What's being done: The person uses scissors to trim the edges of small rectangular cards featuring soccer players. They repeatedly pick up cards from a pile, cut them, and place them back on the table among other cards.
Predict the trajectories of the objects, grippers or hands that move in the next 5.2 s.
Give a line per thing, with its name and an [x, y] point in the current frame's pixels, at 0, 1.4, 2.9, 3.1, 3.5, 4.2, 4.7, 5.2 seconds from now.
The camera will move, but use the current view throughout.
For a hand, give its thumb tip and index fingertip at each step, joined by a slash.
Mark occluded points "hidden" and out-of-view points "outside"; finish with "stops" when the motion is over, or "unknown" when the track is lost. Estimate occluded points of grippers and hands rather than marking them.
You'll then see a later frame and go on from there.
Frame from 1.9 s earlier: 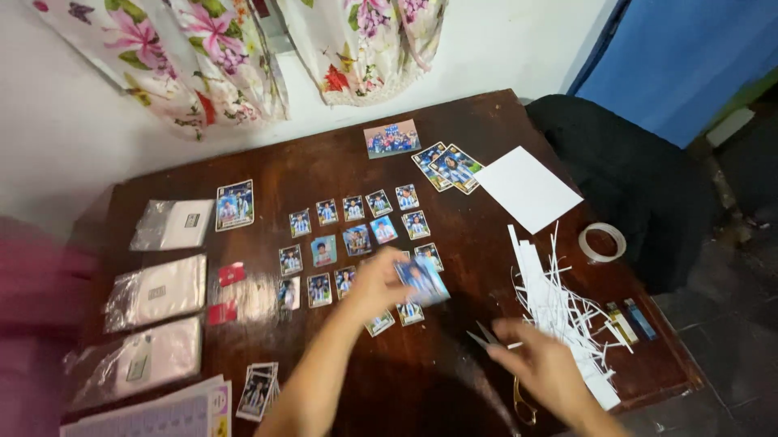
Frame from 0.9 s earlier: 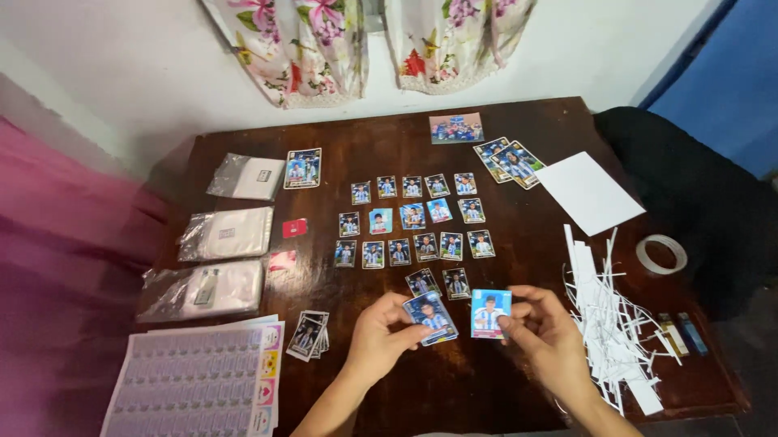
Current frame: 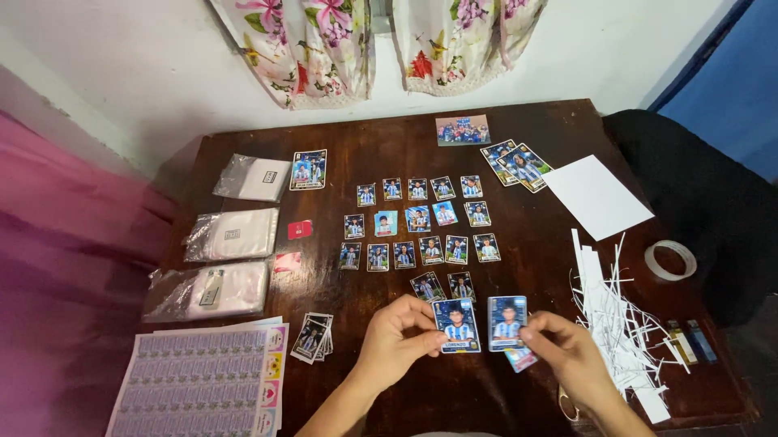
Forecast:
dark blue player card: [507, 322] [377, 217] [386, 221] stops
light blue player card: [520, 353] [500, 348] [452, 207] [455, 219] [449, 219] stops
left hand: [444, 335]/[435, 319] [372, 224]/[362, 217] unknown
right hand: [526, 335]/[524, 341] [509, 354]/[510, 348] [449, 229]/[447, 211] [454, 237]/[453, 220] [505, 290]/[507, 278] [434, 304]/[425, 266] [432, 306]/[425, 267] [430, 302]/[426, 275]

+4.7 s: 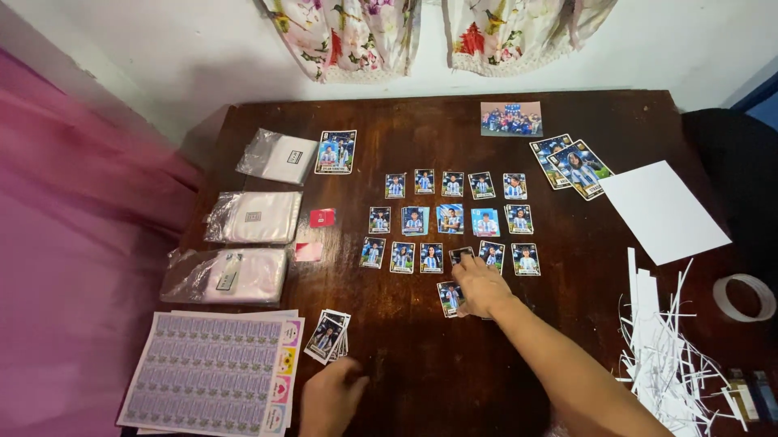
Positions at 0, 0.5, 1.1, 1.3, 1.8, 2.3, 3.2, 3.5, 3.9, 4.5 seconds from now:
small stack of black player cards: [451, 299] [454, 295] [453, 311] [455, 326] [452, 328] [451, 331] [450, 328] [458, 339] [453, 347] [452, 347]
black player card: [461, 257] [475, 265] [467, 263] stops
left hand: [366, 379]/[356, 369] [447, 304]/[436, 287] [452, 353]/[445, 312] [448, 350]/[442, 319] [447, 351]/[439, 308] [442, 348]/[439, 311] [437, 361]/[431, 327] [454, 396]/[443, 346] stops
right hand: [461, 316]/[458, 272] [460, 313]/[458, 282] [464, 294]/[467, 266] [473, 281]/[476, 260] [499, 271]/[497, 260] [493, 288]/[492, 267] [495, 348]/[491, 310] [486, 348]/[484, 314] [453, 352]/[455, 321] [460, 354]/[466, 322]

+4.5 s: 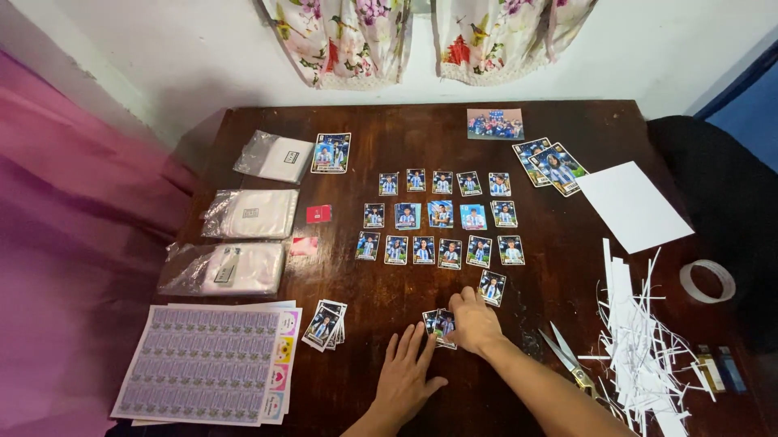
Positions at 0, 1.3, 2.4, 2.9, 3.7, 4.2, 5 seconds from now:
small stack of black player cards: [440, 328] [441, 315] [453, 300] [448, 295] [479, 223] [480, 220] [472, 218]
left hand: [446, 383]/[431, 334] [429, 325]/[423, 314] [445, 298]/[451, 284] [434, 285]/[455, 291] [362, 330]/[353, 316] [307, 351]/[292, 340] [323, 342]/[307, 339]
right hand: [448, 339]/[454, 308] [450, 301]/[455, 296] [454, 287]/[440, 269] [454, 287]/[442, 262] [484, 214]/[482, 205] [483, 214]/[492, 202] [580, 409]/[593, 391]

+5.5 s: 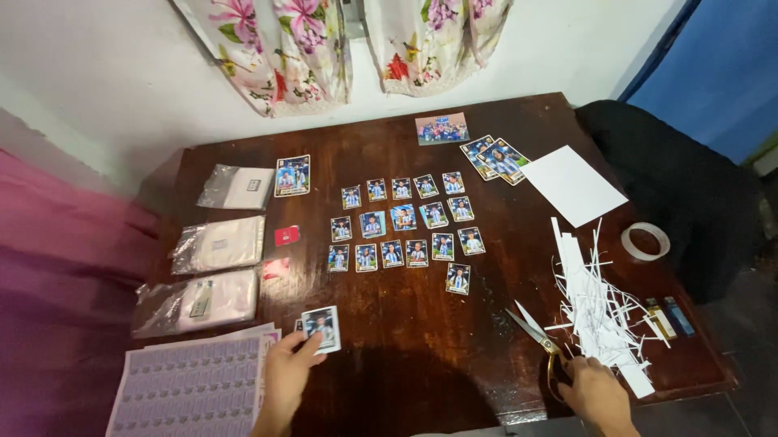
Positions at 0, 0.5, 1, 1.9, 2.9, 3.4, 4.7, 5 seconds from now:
gold-handled scissors: [550, 346] [557, 354] [553, 372] [636, 347] [649, 366] [649, 364] [636, 358] [664, 350]
white-bordered player card: [321, 329] [467, 304] [468, 311] [665, 284] [700, 304] [717, 307] [698, 321] [691, 325]
left hand: [318, 336]/[321, 334] [460, 309]/[453, 300] [465, 312]/[452, 301] [655, 288]/[661, 297] [691, 305]/[697, 309] [708, 310]/[717, 310] [691, 324]/[694, 330] [677, 321]/[677, 326]
right hand: [559, 388]/[573, 369] [568, 407]/[583, 382] [577, 419]/[586, 402] [689, 414]/[671, 408] [687, 432]/[691, 432] [683, 432]/outside [656, 419]/[667, 426] [695, 413]/[696, 423]

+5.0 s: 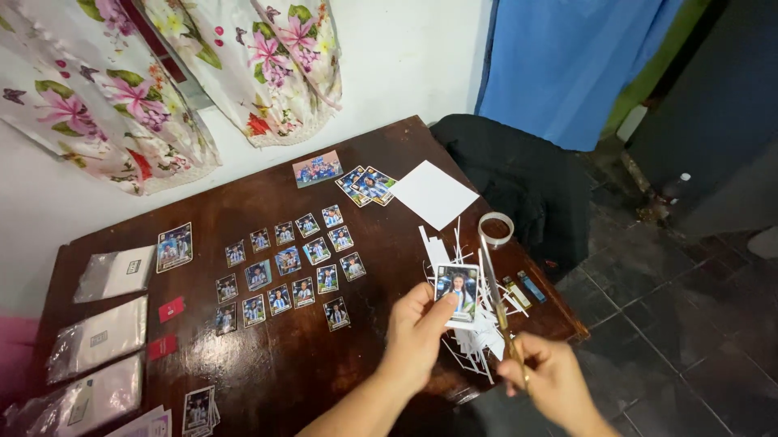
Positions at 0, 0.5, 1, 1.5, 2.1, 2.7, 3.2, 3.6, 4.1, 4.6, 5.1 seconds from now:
gold-handled scissors: [502, 318] [497, 339] [493, 339] [492, 337] [494, 341] [494, 340] [496, 331] [502, 319] [489, 273] [467, 337] [463, 339]
white-bordered player card: [456, 295] [434, 311] [433, 315] [434, 316] [434, 317] [435, 315] [444, 293] [426, 268] [454, 310] [419, 278] [418, 285]
left hand: [448, 295]/[452, 299] [429, 311]/[413, 319] [429, 316]/[413, 323] [431, 316]/[416, 323] [432, 316]/[415, 323] [432, 315]/[417, 322] [450, 310]/[453, 302] [419, 272]/[420, 266] [452, 312]/[456, 309] [416, 271]/[424, 261] [418, 277]/[428, 266]
right hand: [501, 368]/[513, 376] [524, 389]/[533, 383] [521, 389]/[532, 385] [521, 391]/[532, 386] [507, 393]/[542, 384] [504, 391]/[538, 380] [497, 379]/[531, 380] [497, 366]/[517, 375] [471, 317]/[475, 319] [481, 389]/[488, 393] [474, 389]/[483, 397]

